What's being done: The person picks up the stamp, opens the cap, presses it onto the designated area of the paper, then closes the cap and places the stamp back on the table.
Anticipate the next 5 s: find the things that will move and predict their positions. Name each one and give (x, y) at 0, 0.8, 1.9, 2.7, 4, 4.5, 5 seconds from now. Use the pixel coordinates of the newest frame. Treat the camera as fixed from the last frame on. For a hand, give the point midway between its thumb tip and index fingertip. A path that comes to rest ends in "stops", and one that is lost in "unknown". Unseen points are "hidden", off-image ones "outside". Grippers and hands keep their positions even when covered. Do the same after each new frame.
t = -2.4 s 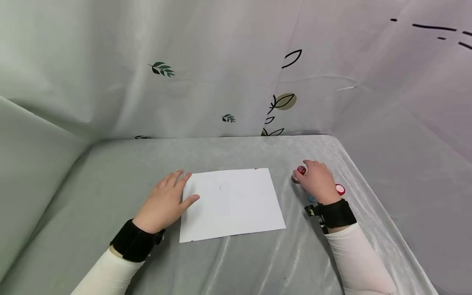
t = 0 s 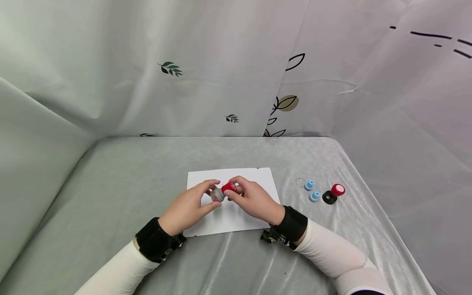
red stamp with gray base: (226, 190) (224, 191) (237, 190) (238, 192) (240, 191) (240, 191) (229, 188)
clear gray round stamp cap: (215, 196) (210, 197) (174, 191) (163, 192) (159, 193) stops
left hand: (216, 197) (212, 197) (168, 198) (153, 201) (202, 210) (210, 225) (210, 225)
right hand: (222, 193) (221, 194) (234, 192) (235, 193) (237, 193) (236, 193) (225, 189)

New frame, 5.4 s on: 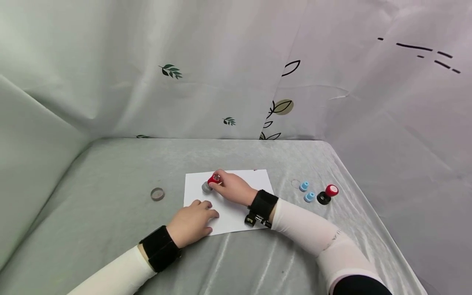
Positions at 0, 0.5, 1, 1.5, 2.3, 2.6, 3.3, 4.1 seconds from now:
red stamp with gray base: (212, 182) (198, 176) (194, 175) (193, 176) (194, 176) (199, 173) (227, 178) (236, 180)
right hand: (206, 184) (193, 177) (188, 176) (186, 179) (186, 175) (192, 171) (222, 178) (233, 180)

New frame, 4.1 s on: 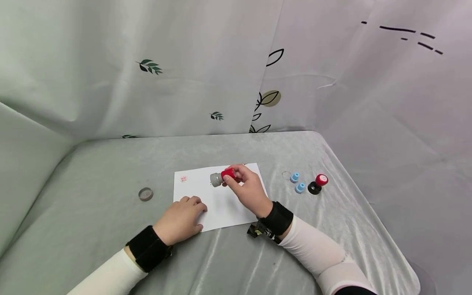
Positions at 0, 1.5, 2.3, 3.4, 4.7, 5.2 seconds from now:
red stamp with gray base: (223, 176) (222, 183) (221, 184) (218, 187) (213, 195) (187, 190)
clear gray round stamp cap: (145, 194) (146, 194) (172, 186) (205, 194) (205, 202) (183, 194)
left hand: (199, 222) (139, 196) (167, 189) (204, 196) (207, 204) (184, 195)
right hand: (220, 176) (219, 184) (217, 184) (215, 187) (208, 198) (213, 185)

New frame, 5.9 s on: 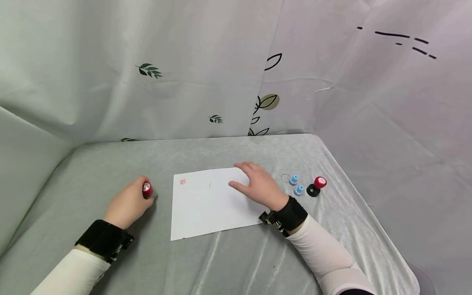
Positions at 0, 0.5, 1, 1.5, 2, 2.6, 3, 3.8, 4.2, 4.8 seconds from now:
clear gray round stamp cap: (163, 196) (151, 195) hidden hidden hidden hidden hidden hidden hidden (147, 196)
small light blue stamp: (294, 180) (294, 180) (294, 180) (294, 180) (294, 180) (294, 180) (292, 180) (290, 179) (261, 173) (216, 183)
light blue round stamp cap: hidden hidden hidden hidden hidden hidden hidden hidden (258, 175) (212, 184)
left hand: (144, 196) (142, 196) (141, 186) (167, 181) (181, 186) (182, 188) (183, 190) (181, 191) (182, 192) (186, 194)

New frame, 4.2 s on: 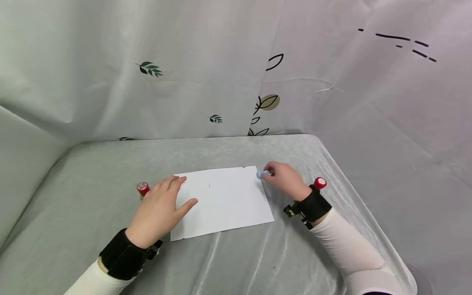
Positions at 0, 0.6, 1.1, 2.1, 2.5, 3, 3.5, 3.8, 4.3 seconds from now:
small light blue stamp: (263, 174) (220, 183) (216, 186) (209, 199) (211, 196) (219, 188) stops
light blue round stamp cap: (259, 175) (214, 184) (212, 188) (203, 200) (203, 200) (198, 202) (167, 205) (159, 213) (157, 216)
left hand: (184, 192) (187, 195) (193, 196) (204, 203) (203, 204) (191, 210) (162, 211) (156, 219) (153, 220)
right hand: (260, 176) (217, 185) (215, 189) (205, 202) (208, 200) (215, 192) stops

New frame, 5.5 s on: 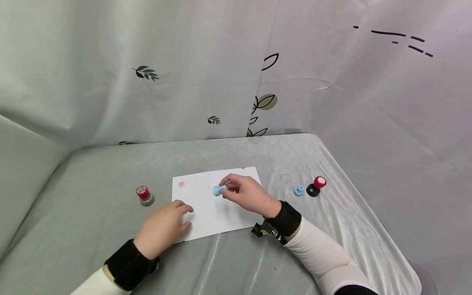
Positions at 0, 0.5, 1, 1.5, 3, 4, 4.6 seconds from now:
small light blue stamp: (219, 190) (219, 189) (215, 193) (203, 187) (208, 175) (226, 176) (230, 182)
left hand: (186, 223) (194, 229) stops
right hand: (216, 192) (216, 191) (211, 195) (199, 188) (200, 182) (218, 177) (225, 184)

